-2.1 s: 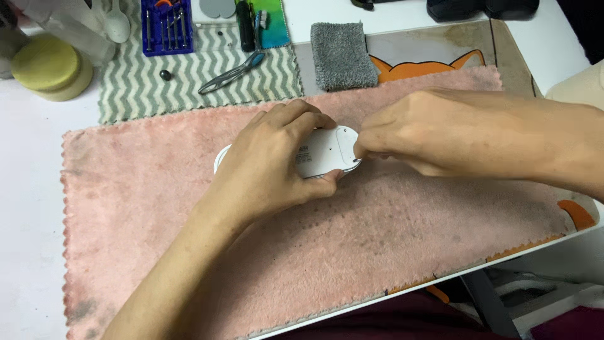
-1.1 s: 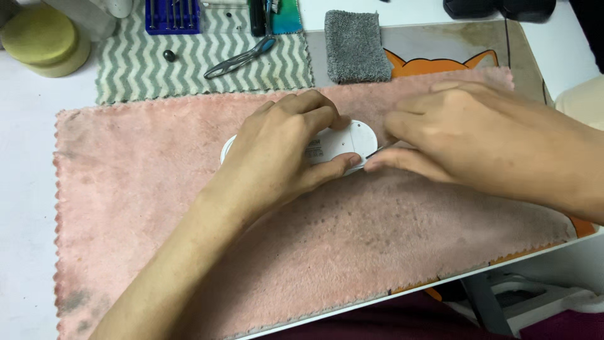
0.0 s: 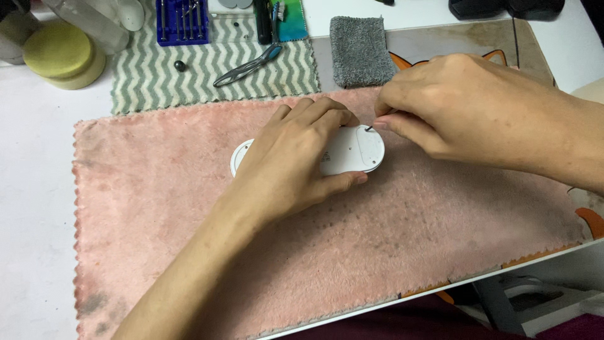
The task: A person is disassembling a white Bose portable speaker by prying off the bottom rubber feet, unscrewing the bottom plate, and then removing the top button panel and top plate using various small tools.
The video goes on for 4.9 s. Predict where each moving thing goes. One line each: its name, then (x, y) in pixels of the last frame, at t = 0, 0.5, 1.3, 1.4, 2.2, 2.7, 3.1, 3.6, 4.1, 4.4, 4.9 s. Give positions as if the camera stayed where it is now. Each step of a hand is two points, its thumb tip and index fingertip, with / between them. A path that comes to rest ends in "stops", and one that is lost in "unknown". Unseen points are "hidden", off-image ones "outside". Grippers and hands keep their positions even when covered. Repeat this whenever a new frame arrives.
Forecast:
small silver precision screwdriver: (375, 126) (374, 125) (376, 127) (376, 126) (376, 127) (376, 127) (380, 123) (306, 94) (259, 105) (269, 102) (259, 110)
white oval speaker bottom plate: (309, 154) (310, 154) (309, 156) (310, 156) (309, 156) (308, 157) (314, 152) (304, 154) (294, 147) (289, 147) (289, 146)
white portable speaker body: (309, 159) (310, 159) (309, 160) (310, 160) (309, 160) (308, 162) (314, 157) (302, 160) (291, 152) (285, 152) (285, 151)
left hand: (363, 181)/(353, 126) (363, 182)/(355, 127) (363, 184)/(355, 126) (364, 184)/(356, 124) (365, 181)/(356, 125) (362, 185)/(358, 131) (362, 194)/(349, 117) (267, 202)/(258, 135) (260, 196)/(251, 132) stops
right hand: (386, 123)/(400, 120) (384, 117)/(410, 121) (382, 129)/(408, 121) (387, 125)/(402, 124) (372, 134)/(425, 126) (391, 123)/(403, 129) (391, 124)/(387, 116) (293, 111)/(297, 88) (246, 108)/(251, 92) (254, 99)/(262, 90) (242, 118)/(251, 96)

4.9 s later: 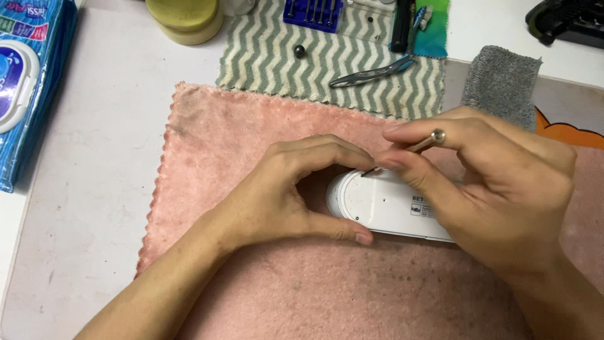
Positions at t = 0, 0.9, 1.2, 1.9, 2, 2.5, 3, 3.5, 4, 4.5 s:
small silver precision screwdriver: (404, 154) (406, 162) (402, 164) (395, 161) (392, 161) (394, 161) (387, 157) (393, 161) (383, 169) (386, 161)
white oval speaker bottom plate: (423, 206) (427, 205) (425, 205) (421, 205) (423, 204) (436, 212) (441, 217) (434, 212) (435, 213) (429, 213)
white portable speaker body: (416, 210) (421, 209) (418, 208) (415, 208) (417, 209) (431, 216) (436, 222) (428, 217) (429, 218) (424, 217)
left hand: (367, 245)/(375, 170) (368, 244)/(379, 173) (367, 244)/(377, 169) (367, 243)/(377, 163) (367, 243)/(378, 161) (368, 246)/(381, 163) (367, 248)/(380, 149) (370, 242)/(380, 165) (371, 240)/(382, 165) (379, 247)/(386, 167)
right hand: (379, 155)/(401, 134) (368, 170)/(402, 151) (360, 174)/(414, 140) (365, 170)/(402, 140) (366, 170)/(395, 141) (371, 172)/(377, 143) (377, 168)/(377, 119) (382, 150)/(400, 121) (391, 159)/(377, 149) (376, 159)/(394, 130)

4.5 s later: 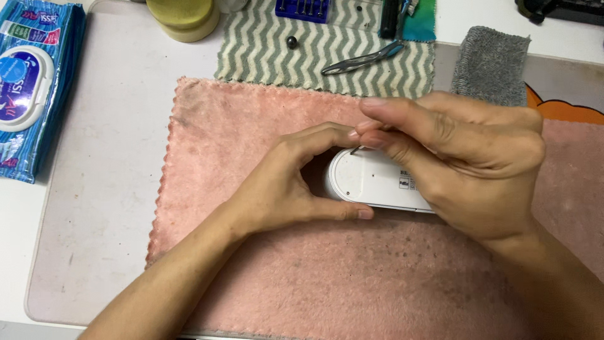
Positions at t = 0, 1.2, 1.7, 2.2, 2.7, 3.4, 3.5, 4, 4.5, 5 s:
small silver precision screwdriver: (370, 136) (376, 131) (384, 173) (375, 186) (367, 197) (359, 189) (360, 186) (361, 189) (363, 185) (357, 187)
left hand: (368, 219)/(373, 144) (369, 217)/(376, 145) (367, 219)/(374, 151) (364, 220)/(372, 152) (347, 212)/(370, 170) (366, 205)/(362, 180) (367, 204)/(355, 181) (370, 209)/(365, 187) (374, 210)/(370, 193) (377, 215)/(376, 201)
right hand: (362, 135)/(375, 105) (368, 130)/(370, 91) (383, 173)/(391, 141) (370, 185)/(380, 157) (362, 196)/(354, 175) (358, 200)/(348, 175) (365, 197)/(349, 171) (371, 196)/(351, 171) (367, 188)/(358, 163) (361, 199)/(344, 170)

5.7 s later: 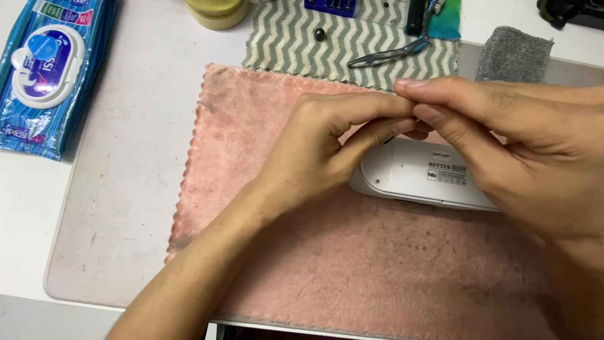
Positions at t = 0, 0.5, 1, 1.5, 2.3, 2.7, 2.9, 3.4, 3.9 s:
small silver precision screwdriver: (411, 123) (408, 126) (404, 116) (403, 115) (536, 109) (592, 199) (583, 205) (599, 206) outside
white oval speaker bottom plate: (444, 173) (444, 173) (444, 173) (444, 173) (455, 176) (454, 177) (453, 179) (457, 174) (478, 171)
white portable speaker body: (436, 181) (436, 181) (436, 181) (436, 181) (451, 183) (451, 185) (450, 187) (454, 190) (469, 200)
left hand: (409, 131)/(424, 117) (401, 133)/(419, 114) (406, 135)/(407, 114) (404, 136)/(406, 116) (418, 215)/(412, 130) (423, 210)/(431, 148) (415, 208)/(433, 154) (416, 200)/(437, 144) (444, 201)/(450, 145)
right hand: (418, 101)/(412, 83) (413, 114)/(416, 84) (408, 123)/(410, 86) (403, 121)/(411, 82) (536, 96)/(568, 30) (580, 191)/outside (572, 200)/outside (586, 202)/outside outside

